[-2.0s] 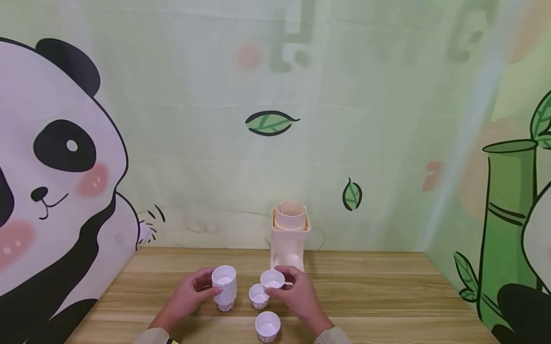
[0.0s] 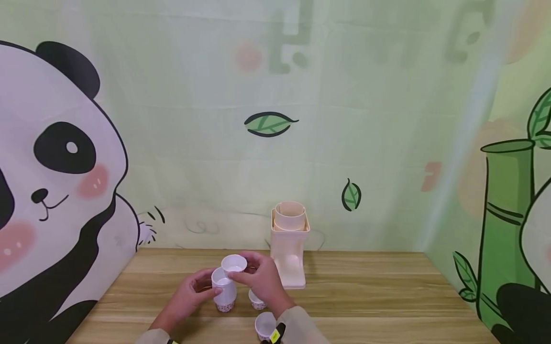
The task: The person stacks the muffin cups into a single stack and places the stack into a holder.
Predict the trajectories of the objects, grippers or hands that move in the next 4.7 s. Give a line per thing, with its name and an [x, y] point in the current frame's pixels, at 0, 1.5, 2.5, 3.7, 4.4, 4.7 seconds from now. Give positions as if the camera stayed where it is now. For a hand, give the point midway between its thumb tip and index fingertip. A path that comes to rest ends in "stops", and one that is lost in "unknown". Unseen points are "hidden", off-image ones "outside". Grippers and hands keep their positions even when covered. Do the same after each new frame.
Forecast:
white muffin cup: [234, 267] [224, 272] [223, 276] [224, 276] [223, 276] hidden
right hand: [233, 257] [224, 261] [224, 265] [224, 267] [227, 266] [240, 265]

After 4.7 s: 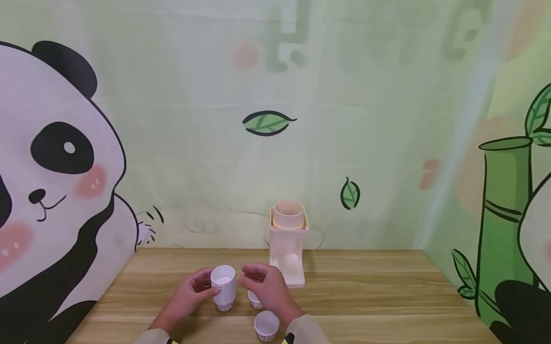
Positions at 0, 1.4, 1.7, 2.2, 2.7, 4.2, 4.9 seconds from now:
white muffin cup: [266, 326] [266, 326] [266, 326] [267, 326] [266, 325] [267, 316] [261, 308]
right hand: [239, 265] [265, 301] [264, 307] [264, 310] [263, 312] [264, 304] [259, 296]

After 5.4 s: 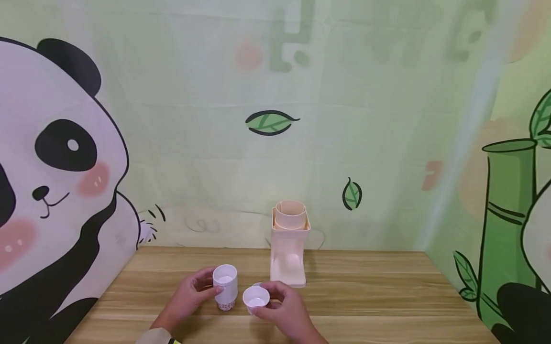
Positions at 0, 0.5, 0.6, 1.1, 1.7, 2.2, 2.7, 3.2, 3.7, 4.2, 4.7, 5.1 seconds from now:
white muffin cup: [256, 300] [251, 287] [250, 284] [244, 272] [234, 265] [228, 265] [225, 265] [225, 270] [224, 273] stops
right hand: [254, 288] [250, 276] [249, 273] [243, 261] [234, 255] [228, 254] [225, 255] [225, 260] [225, 263] stops

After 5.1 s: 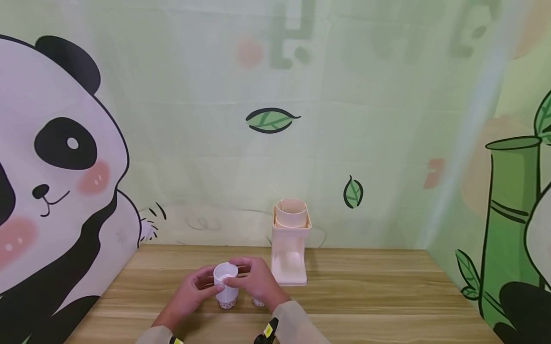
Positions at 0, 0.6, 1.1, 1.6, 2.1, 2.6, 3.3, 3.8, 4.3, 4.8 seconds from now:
white muffin cup: [257, 302] [257, 302] [257, 302] [257, 302] [257, 302] [260, 293] [260, 292] [261, 288] [259, 278] [257, 268]
right hand: [227, 263] [228, 262] [235, 263] [250, 265] [257, 276] [258, 280] [258, 282] [258, 278] [257, 268] [255, 258]

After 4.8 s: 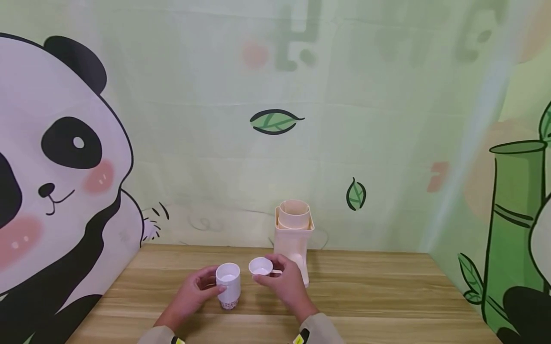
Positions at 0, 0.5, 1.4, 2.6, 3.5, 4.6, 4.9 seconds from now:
white muffin cup: [261, 269] [252, 261] [233, 263] [228, 272] stops
right hand: [258, 259] [250, 251] [233, 253] [229, 261] stops

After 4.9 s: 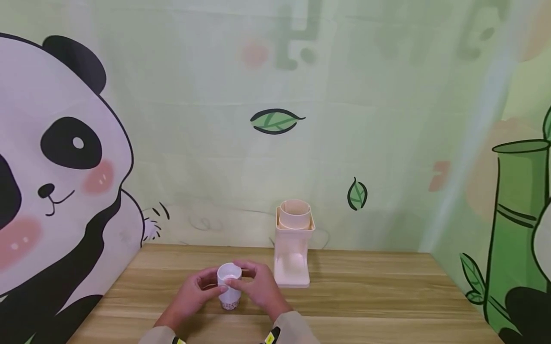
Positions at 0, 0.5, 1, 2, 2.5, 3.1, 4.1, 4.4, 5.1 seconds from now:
stack of white patterned muffin cups: [230, 287] [230, 286] [243, 286] [279, 244] [288, 224] [297, 200] [298, 194] [298, 197] [297, 200]
left hand: [229, 270] [228, 271] [238, 266] [273, 227] [282, 210] [290, 186] [291, 183] [291, 188] [290, 191]
right hand: [230, 263] [234, 267] [246, 266] [280, 227] [290, 209] [299, 186] [299, 184] [298, 189] [297, 192]

